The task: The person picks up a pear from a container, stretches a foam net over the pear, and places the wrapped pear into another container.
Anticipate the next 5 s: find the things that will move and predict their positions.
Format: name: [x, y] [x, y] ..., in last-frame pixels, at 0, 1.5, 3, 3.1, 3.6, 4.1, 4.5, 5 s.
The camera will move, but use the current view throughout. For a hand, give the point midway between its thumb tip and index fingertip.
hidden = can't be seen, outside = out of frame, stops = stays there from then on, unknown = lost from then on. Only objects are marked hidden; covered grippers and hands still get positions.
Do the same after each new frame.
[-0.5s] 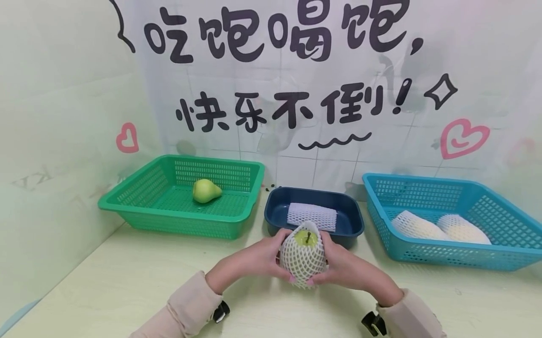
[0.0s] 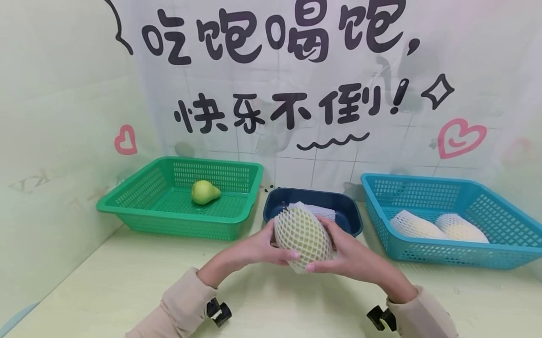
pear wrapped in white foam net: [303, 240] [309, 275] stops
left hand: [287, 238] [273, 269] [271, 265] stops
right hand: [301, 239] [300, 266] [307, 273] [308, 273] [314, 270] [303, 266] [304, 266] [302, 272]

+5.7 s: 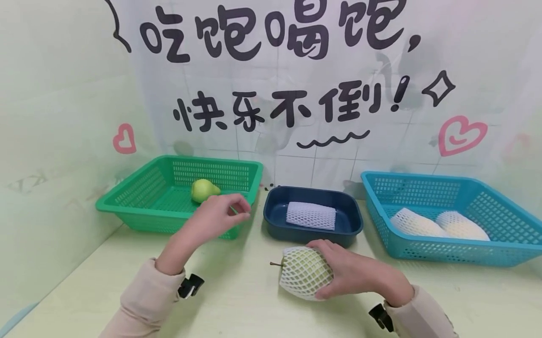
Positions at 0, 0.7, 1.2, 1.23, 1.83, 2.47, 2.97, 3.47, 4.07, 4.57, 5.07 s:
pear wrapped in white foam net: [307, 272] [307, 272] [308, 265] [309, 264] [344, 234] [404, 204] [414, 200] [402, 203] [402, 206] stops
left hand: [242, 215] [230, 221] stops
right hand: [302, 269] [304, 268] [307, 260] [308, 259] [340, 232] [403, 200] [412, 199] [401, 205] [405, 208] [406, 207] [406, 202]

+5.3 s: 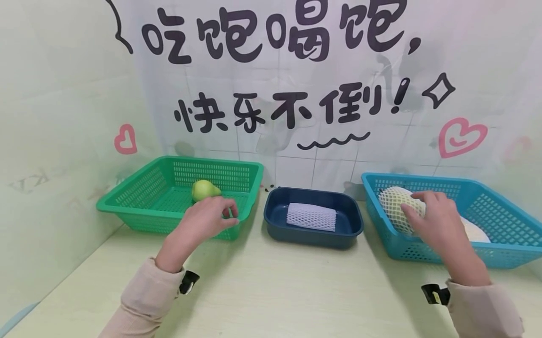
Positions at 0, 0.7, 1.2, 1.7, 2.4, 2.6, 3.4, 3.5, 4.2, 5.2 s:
right hand: [398, 200] [342, 222] [331, 235] stops

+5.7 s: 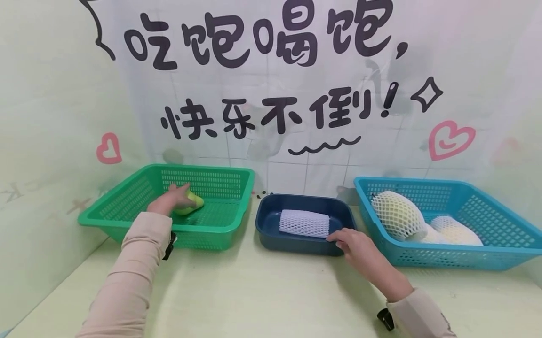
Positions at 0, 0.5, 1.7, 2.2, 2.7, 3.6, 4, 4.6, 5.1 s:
green pear: [188, 202] [184, 205] [201, 203] [238, 200] [277, 258] [280, 283] [286, 283] stops
left hand: [185, 193] [181, 196] [205, 199] [240, 193] [278, 250] [275, 273] stops
right hand: [326, 242] [326, 242] [325, 243] [326, 242] [326, 242] [326, 243] [326, 242] [321, 239] [310, 235]

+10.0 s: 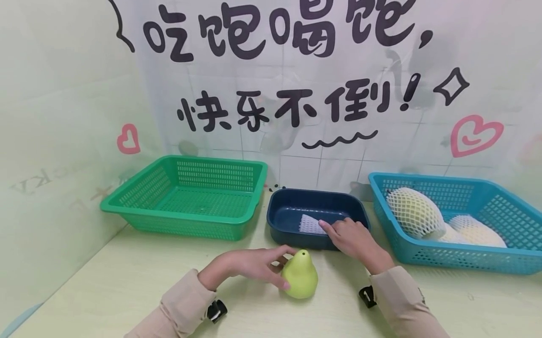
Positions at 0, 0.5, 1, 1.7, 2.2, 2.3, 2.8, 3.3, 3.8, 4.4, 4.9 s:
white foam net sleeve: [316, 225] [320, 211] [329, 207] [323, 206] [326, 220] [322, 224] [312, 235] [305, 245] [304, 253] [303, 256] [302, 259]
right hand: [318, 231] [323, 223] [336, 203] [328, 212] [320, 228] [318, 232] [311, 242] [307, 251] [305, 260] [300, 264] [300, 272]

